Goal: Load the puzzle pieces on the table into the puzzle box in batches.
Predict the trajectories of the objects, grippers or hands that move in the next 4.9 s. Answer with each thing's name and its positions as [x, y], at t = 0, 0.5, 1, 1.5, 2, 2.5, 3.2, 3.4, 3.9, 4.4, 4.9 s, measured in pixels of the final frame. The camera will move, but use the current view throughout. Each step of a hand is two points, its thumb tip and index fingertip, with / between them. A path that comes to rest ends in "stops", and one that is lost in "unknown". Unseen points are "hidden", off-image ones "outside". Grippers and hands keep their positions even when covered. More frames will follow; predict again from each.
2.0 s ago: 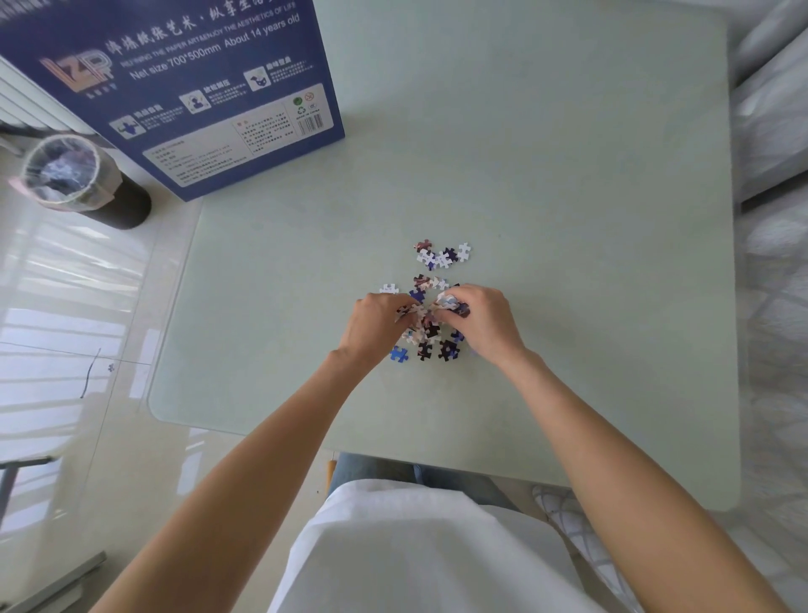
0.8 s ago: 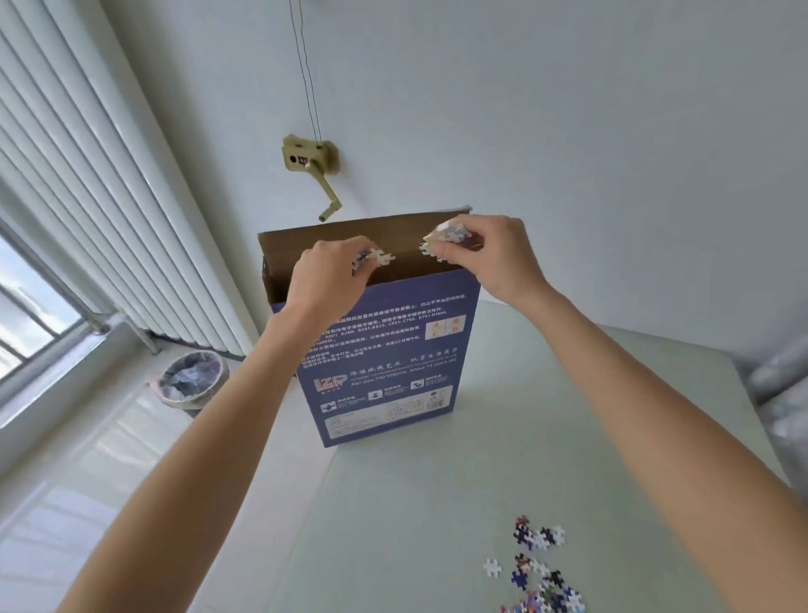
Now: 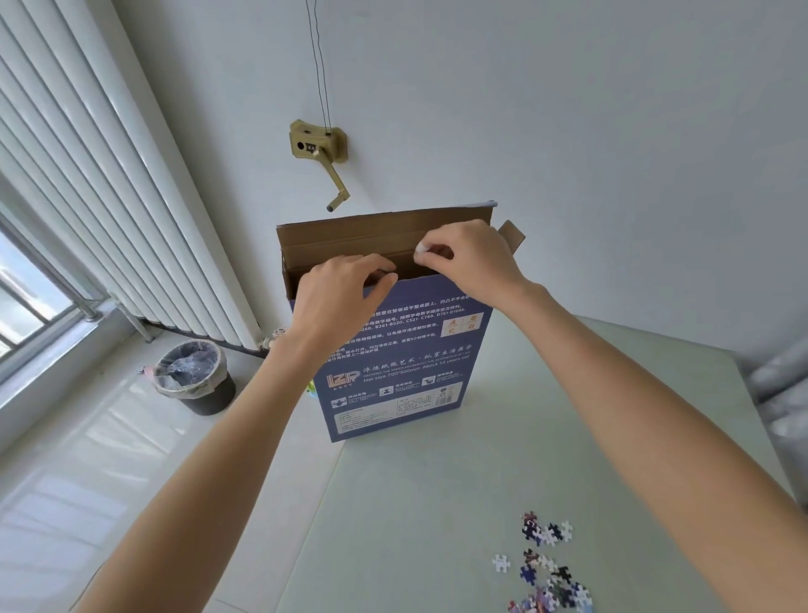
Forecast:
bunch of puzzle pieces: hidden hidden hidden outside outside outside [520, 611] [511, 599] [485, 444] [388, 265] hidden
bunch of puzzle pieces: hidden hidden hidden outside outside outside [568, 604] [590, 597] [578, 444] [440, 239] hidden
left hand: [395, 267]/[394, 259] [498, 467]/[509, 459] [511, 558]/[516, 511] outside/[531, 580] outside/[516, 578] outside/[521, 599] outside/[520, 595] [526, 606]/[518, 595] [504, 449]/[495, 440] [397, 262]/[393, 257] [401, 255]/[398, 248]
right hand: [416, 250]/[419, 257] [567, 482]/[558, 450] [542, 571]/[529, 533] outside/[573, 592] outside/[537, 569] outside/[536, 600] [564, 612]/[563, 597] [580, 605]/[584, 596] [560, 458]/[565, 440] [431, 253]/[429, 242] [414, 249]/[413, 256]

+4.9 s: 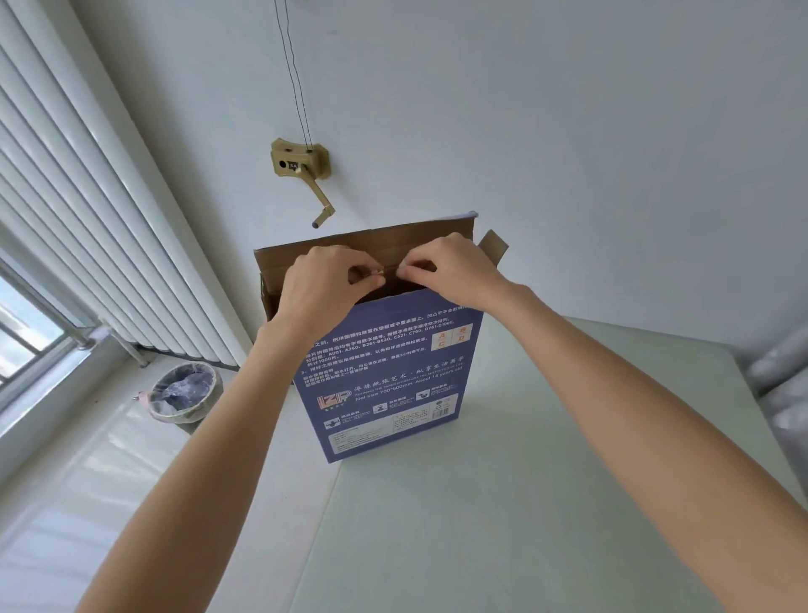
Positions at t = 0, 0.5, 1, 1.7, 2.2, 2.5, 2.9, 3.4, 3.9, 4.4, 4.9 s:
left hand: [383, 272]/[381, 265] [427, 329]/[433, 326] [515, 596]/[510, 542] outside outside outside outside outside outside outside outside
right hand: [397, 265]/[397, 271] [480, 317]/[471, 308] outside/[595, 577] outside outside outside outside outside outside outside outside

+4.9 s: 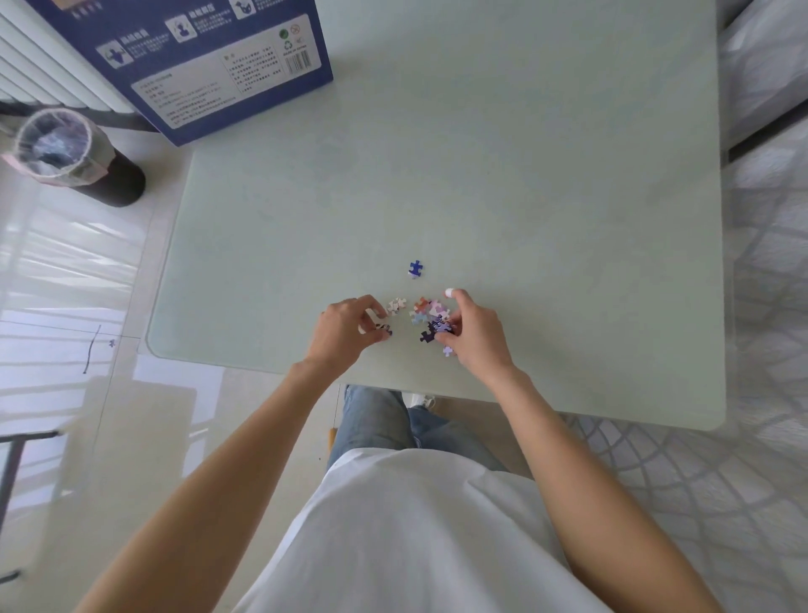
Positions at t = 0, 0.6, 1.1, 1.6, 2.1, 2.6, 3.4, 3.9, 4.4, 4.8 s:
bunch of puzzle pieces: [380, 329] [380, 328] [387, 308] [394, 303] [381, 301] outside hidden hidden hidden hidden
bunch of puzzle pieces: [443, 324] [437, 323] [437, 321] [446, 318] [454, 306] outside hidden hidden hidden hidden
left hand: [387, 334]/[381, 320] [385, 333]/[381, 317] [396, 315]/[392, 304] [397, 306]/[395, 288] [393, 309]/[384, 297] outside outside outside [389, 314]/[387, 289] [394, 325]/[393, 309]
right hand: [438, 333]/[446, 295] [442, 332]/[436, 309] [441, 329]/[433, 310] [443, 329]/[444, 316] [441, 316]/[448, 304] outside outside outside [424, 278]/[414, 266] [464, 298]/[454, 290]

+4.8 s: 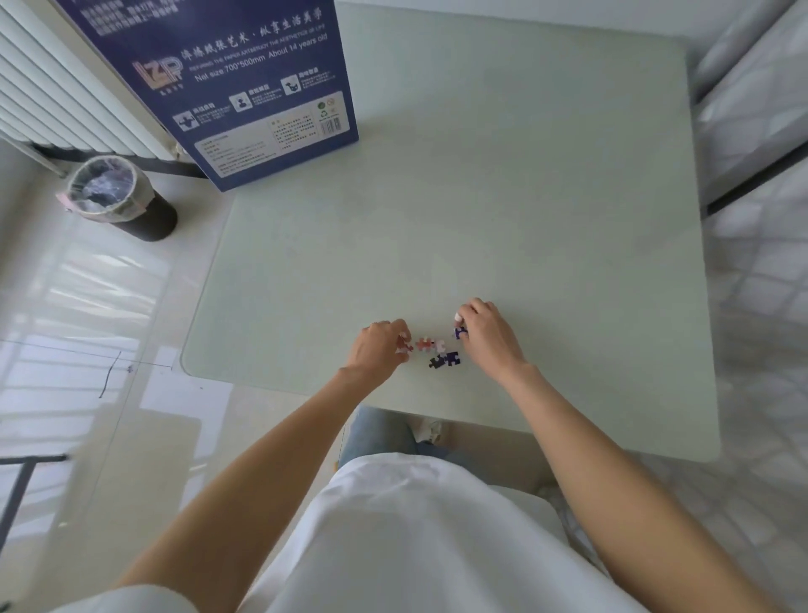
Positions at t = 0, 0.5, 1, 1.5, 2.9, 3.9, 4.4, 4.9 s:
bunch of puzzle pieces: [407, 345] [409, 344] [408, 344] [423, 340] [419, 361] [252, 138] hidden hidden
bunch of puzzle pieces: [444, 359] [444, 359] [446, 359] [439, 360] [436, 361] [331, 119] outside hidden
left hand: [405, 352]/[405, 338] [407, 352]/[408, 337] [407, 353]/[408, 339] [427, 349]/[429, 335] [425, 370]/[422, 363] [239, 116]/[256, 123] outside outside
right hand: [469, 329]/[460, 321] [469, 337]/[465, 329] [456, 358]/[453, 338] [441, 364]/[439, 351] [436, 363]/[432, 345] [322, 136]/[320, 128] outside outside

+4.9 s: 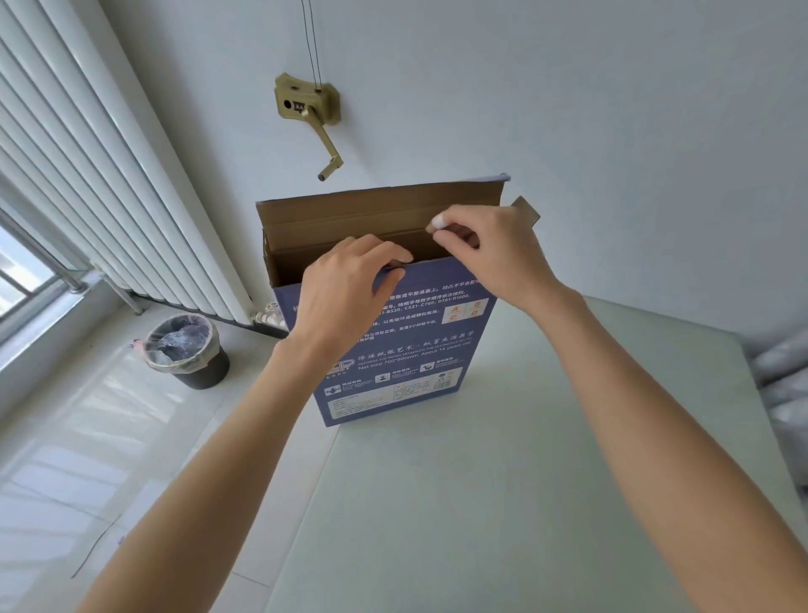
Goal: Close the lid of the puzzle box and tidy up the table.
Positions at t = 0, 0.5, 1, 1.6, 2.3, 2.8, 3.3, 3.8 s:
blue puzzle box: [394, 316] [395, 317] [513, 326] [651, 376] [643, 379] [643, 379] [638, 381] [654, 352]
left hand: [398, 262]/[408, 254] [309, 283]/[265, 249] [465, 278]/[448, 251] [629, 311]/[602, 254] [635, 305]/[627, 273] [623, 291]/[622, 283] [635, 290]/[615, 277] [631, 330]/[617, 298]
right hand: [438, 226]/[431, 227] [476, 265]/[506, 232] [682, 301]/[681, 270] outside outside outside outside outside

